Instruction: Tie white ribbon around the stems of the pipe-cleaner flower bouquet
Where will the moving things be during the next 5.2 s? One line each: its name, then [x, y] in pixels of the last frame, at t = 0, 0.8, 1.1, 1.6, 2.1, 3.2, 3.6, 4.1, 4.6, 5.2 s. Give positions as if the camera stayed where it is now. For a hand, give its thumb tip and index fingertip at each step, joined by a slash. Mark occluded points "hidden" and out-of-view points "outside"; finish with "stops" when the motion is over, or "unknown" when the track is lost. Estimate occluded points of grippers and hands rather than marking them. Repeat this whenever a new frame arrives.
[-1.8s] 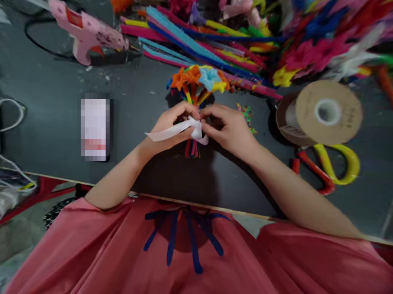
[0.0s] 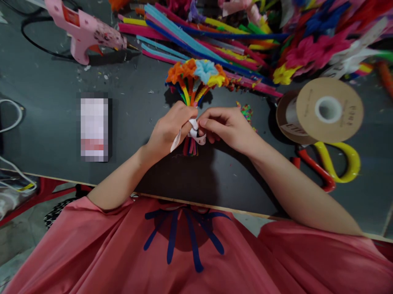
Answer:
white ribbon: [193, 129] [196, 127] [193, 125] [195, 124] [195, 122] [196, 120] [195, 121] [196, 119] stops
left hand: [192, 122]/[197, 121] [198, 127]/[198, 126] [200, 126]/[195, 124] [197, 124]/[194, 124] [192, 122]/[193, 122] [192, 121]/[191, 121] [193, 120]/[191, 120] stops
right hand: [198, 122]/[200, 131] [201, 123]/[203, 126] [201, 125]/[204, 126] [204, 116]/[208, 114] [204, 110]/[211, 119] [203, 121]/[204, 116] [201, 123]/[203, 118] [202, 115]/[206, 116] [208, 111]/[202, 101] [208, 107]/[209, 106]

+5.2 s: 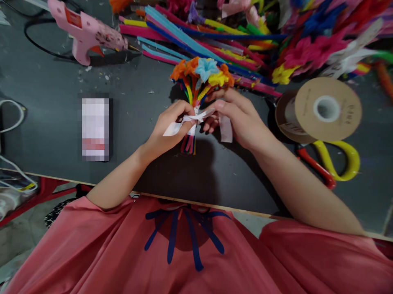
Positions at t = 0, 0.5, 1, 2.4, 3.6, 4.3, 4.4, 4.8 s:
pipe-cleaner flower bouquet: [196, 92] [198, 93] [198, 94] [198, 87] [200, 88] [199, 86] stops
white ribbon: [198, 118] [196, 117] [194, 123] [190, 114] [196, 116] [199, 114] stops
left hand: [195, 121]/[192, 120] [198, 121]/[184, 120] [186, 125]/[176, 129] [179, 113]/[179, 103] [191, 117]/[182, 123] [195, 119]/[181, 126] [195, 119]/[181, 126] [192, 115]/[180, 124]
right hand: [208, 106]/[209, 106] [205, 114]/[206, 117] [205, 121]/[202, 122] [214, 115]/[203, 109] [201, 123]/[204, 116] [206, 107]/[209, 112] [209, 105]/[210, 109] [207, 112]/[209, 119]

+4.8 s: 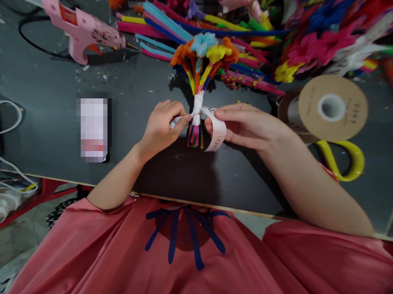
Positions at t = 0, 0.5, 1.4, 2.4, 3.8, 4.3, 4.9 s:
pipe-cleaner flower bouquet: [200, 82] [200, 82] [202, 91] stops
left hand: [192, 115]/[180, 124] [192, 116]/[180, 123] [198, 122]/[193, 121] [190, 127]/[184, 133] [190, 111]/[196, 112] [190, 110]/[183, 112] [193, 113]/[188, 104]
right hand: [208, 112]/[209, 120] [210, 108]/[205, 108] [213, 102]/[210, 107] [208, 107]/[211, 109] [209, 108]/[212, 108] [205, 119]/[205, 116] [205, 116]/[206, 115]

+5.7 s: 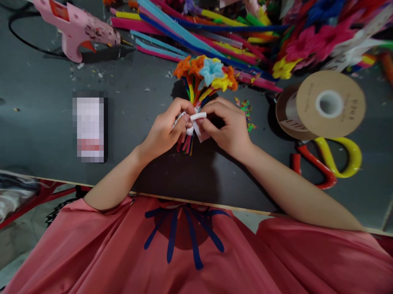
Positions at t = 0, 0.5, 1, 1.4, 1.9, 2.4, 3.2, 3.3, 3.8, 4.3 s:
left hand: [189, 116]/[194, 115] [199, 132]/[196, 120] [197, 125]/[196, 123] [197, 125]/[196, 123] [195, 119]/[191, 122] [196, 115]/[189, 120] [196, 119]/[181, 117] [194, 119]/[181, 117] [198, 127]/[187, 114] [191, 121]/[196, 115]
right hand: [199, 118]/[195, 119] [198, 124]/[198, 118] [197, 110]/[197, 115] [196, 108]/[203, 120] [197, 112]/[200, 119] [200, 121]/[197, 125] [197, 134]/[188, 130] [199, 128]/[191, 123] [198, 122]/[197, 123] [195, 123]/[198, 125]

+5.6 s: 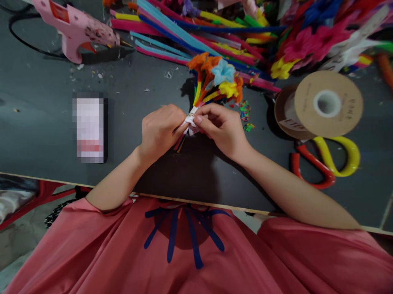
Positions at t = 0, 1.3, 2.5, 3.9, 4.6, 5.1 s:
pipe-cleaner flower bouquet: [203, 95] [206, 90] [200, 89] [199, 86] [198, 91] [202, 89]
white ribbon: [191, 121] [195, 117] [201, 115] [198, 110] [195, 113] [198, 117]
left hand: [190, 122]/[179, 127] [186, 119]/[182, 125] [191, 128]/[187, 135] [191, 121]/[179, 128] [192, 119]/[190, 120] [198, 124]/[190, 122]
right hand: [191, 119]/[194, 123] [200, 110]/[207, 117] [207, 103]/[209, 114] [195, 123]/[200, 128] [192, 135]/[193, 140] [198, 107]/[202, 115]

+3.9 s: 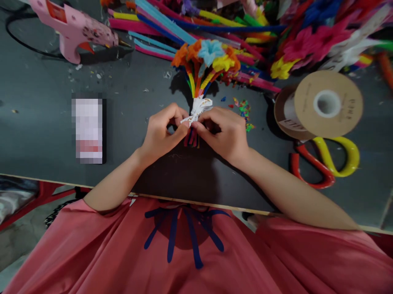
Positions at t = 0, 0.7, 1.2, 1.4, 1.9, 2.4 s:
white ribbon: [197, 111] [195, 114] [197, 118] [198, 117] [200, 118] [202, 118]
left hand: [190, 122]/[178, 129] [191, 120]/[190, 121] [197, 125]/[189, 123] [196, 124]/[188, 126] [192, 126]/[188, 129] [193, 127]/[186, 132]
right hand: [194, 124]/[199, 129] [191, 135]/[193, 140] [197, 108]/[202, 115] [203, 106]/[206, 111] [206, 104]/[210, 111] [208, 103]/[212, 109]

